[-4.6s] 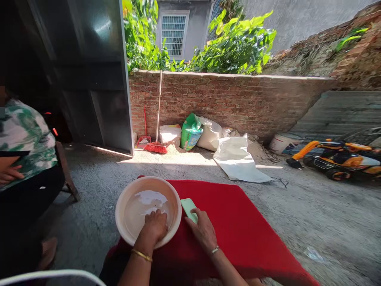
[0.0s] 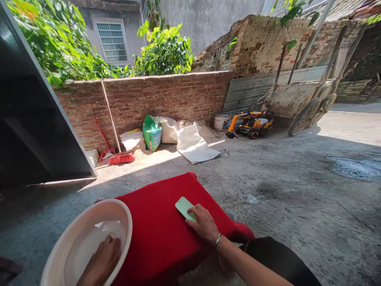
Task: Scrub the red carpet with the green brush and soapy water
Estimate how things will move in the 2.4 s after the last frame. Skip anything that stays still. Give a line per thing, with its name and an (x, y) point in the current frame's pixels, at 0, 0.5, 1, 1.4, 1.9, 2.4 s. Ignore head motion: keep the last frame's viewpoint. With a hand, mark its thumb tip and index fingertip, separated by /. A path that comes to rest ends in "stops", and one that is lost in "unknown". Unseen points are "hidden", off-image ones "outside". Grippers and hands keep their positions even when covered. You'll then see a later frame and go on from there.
green scrub brush: (186, 210) (201, 205) (218, 204) (164, 208) (150, 199) (210, 188)
right hand: (187, 220)/(185, 215) (199, 214)/(198, 211) (213, 210)/(212, 209) (162, 217)/(163, 214) (150, 208)/(150, 204) (205, 193)/(208, 194)

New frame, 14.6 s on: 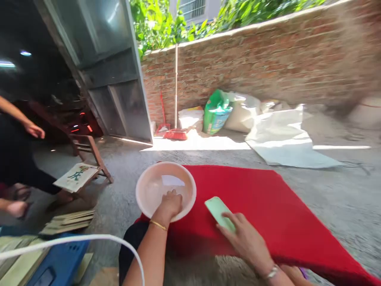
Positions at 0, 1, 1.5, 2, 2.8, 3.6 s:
green scrub brush: hidden (233, 208) (208, 199) (227, 196) (230, 193) (264, 200)

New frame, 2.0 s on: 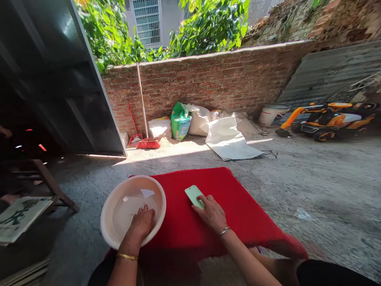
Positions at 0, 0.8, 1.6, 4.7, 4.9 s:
green scrub brush: (195, 197) (197, 193) (222, 192) (211, 180) (190, 180)
right hand: (197, 204)/(195, 201) (197, 200)/(198, 197) (221, 197)/(221, 194) (208, 186)/(207, 185) (190, 186)/(190, 184)

